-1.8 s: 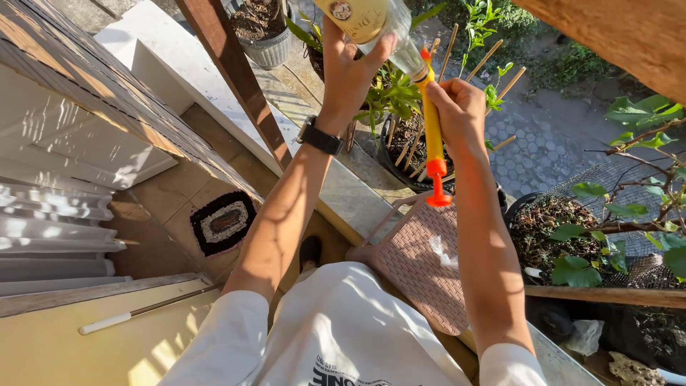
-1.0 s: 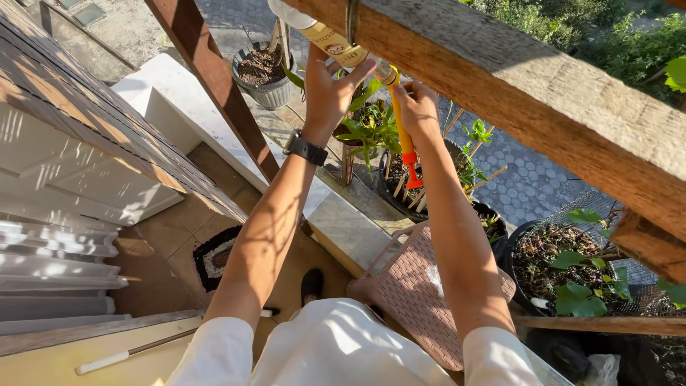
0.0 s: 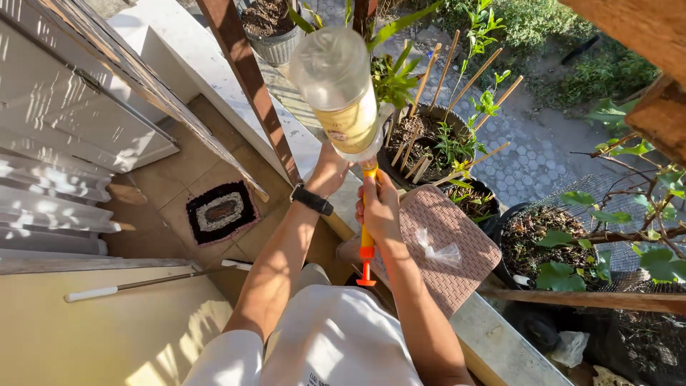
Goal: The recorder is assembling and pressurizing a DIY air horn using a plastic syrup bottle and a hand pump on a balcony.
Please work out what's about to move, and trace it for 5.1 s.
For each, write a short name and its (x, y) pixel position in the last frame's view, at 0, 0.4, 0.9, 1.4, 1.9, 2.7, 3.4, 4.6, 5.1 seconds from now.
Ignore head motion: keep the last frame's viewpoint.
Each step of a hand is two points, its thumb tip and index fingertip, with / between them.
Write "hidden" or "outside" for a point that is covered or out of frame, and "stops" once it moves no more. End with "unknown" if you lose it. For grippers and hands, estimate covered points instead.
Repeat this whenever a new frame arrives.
clear syrup bottle with yellow and orange pump attached: (358, 142) (343, 169) (368, 139) (365, 145) (360, 146) (355, 154) outside (290, 154) (388, 14)
left hand: (354, 141)/(357, 136) (357, 145)/(367, 147) (326, 188)/(315, 120) (355, 168)/(323, 124) (350, 166)/(312, 122) (341, 176)/(297, 122) unknown
right hand: (367, 178)/(364, 170) (359, 201)/(357, 196) (383, 170)/(377, 173) (379, 177)/(375, 179) (375, 175)/(369, 180) (380, 185)/(374, 187) outside/(552, 22) (368, 170)/(362, 162) (402, 101)/(416, 4)

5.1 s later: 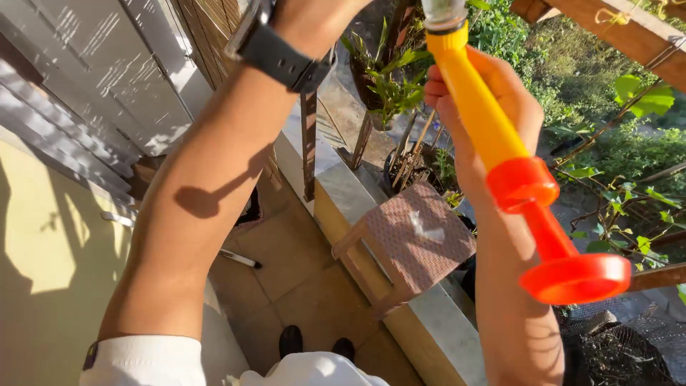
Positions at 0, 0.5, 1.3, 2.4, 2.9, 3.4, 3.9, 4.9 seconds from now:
clear syrup bottle with yellow and orange pump attached: (448, 43) outside outside outside outside outside outside outside
right hand: (446, 88)/(461, 43) outside outside outside outside outside outside outside

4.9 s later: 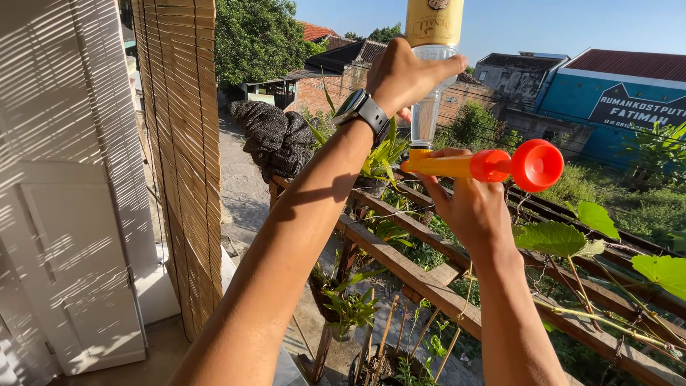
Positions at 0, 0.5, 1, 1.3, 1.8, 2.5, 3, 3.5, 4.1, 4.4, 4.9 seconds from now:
clear syrup bottle with yellow and orange pump attached: (424, 120) (429, 119) (315, 213) (286, 271) (266, 288) (258, 288) (259, 279) (269, 291) (275, 289) (277, 289) (273, 286)
left hand: (463, 65)/(437, 62) (466, 60)/(442, 57) (323, 182)/(326, 176) (300, 246)/(279, 220) (262, 264)/(242, 225) (252, 257)/(230, 236) (256, 253)/(227, 217) (260, 268)/(245, 222) (266, 263)/(247, 228) (271, 263)/(248, 228) (265, 261)/(245, 229)
right hand: (420, 176)/(435, 157) (429, 172)/(443, 156) (340, 282)/(344, 259) (301, 302)/(280, 308) (279, 308)/(265, 316) (271, 309)/(255, 316) (275, 304)/(260, 310) (286, 318)/(271, 322) (289, 315)/(275, 318) (289, 314)/(275, 317) (285, 311)/(270, 314)

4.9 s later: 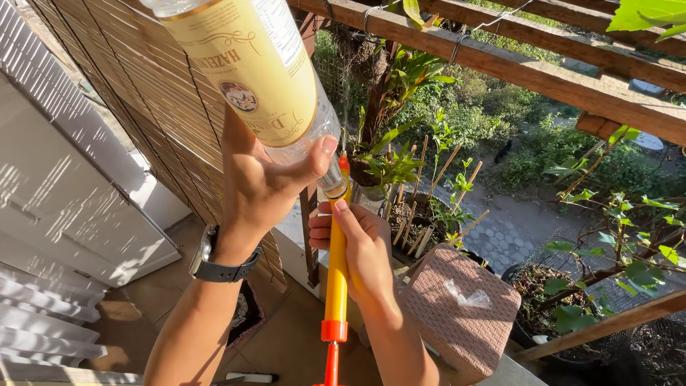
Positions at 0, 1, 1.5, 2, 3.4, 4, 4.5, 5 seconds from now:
clear syrup bottle with yellow and orange pump attached: (330, 177) (364, 195) (387, 198) (397, 205) (373, 225) (365, 263) (359, 279) (356, 292)
left hand: (328, 143)/(288, 101) (366, 170)/(336, 121) (393, 173)/(362, 124) (407, 177)/(382, 131) (389, 244)/(361, 199) (381, 285)/(370, 268) (381, 307)/(350, 275) (376, 313)/(346, 289)
right hand: (341, 203)/(321, 209) (374, 219)/(353, 221) (394, 224)/(370, 233) (401, 230)/(375, 239) (390, 265)/(366, 272) (390, 292)/(367, 299) (387, 309)/(364, 317) (384, 322)/(362, 333)

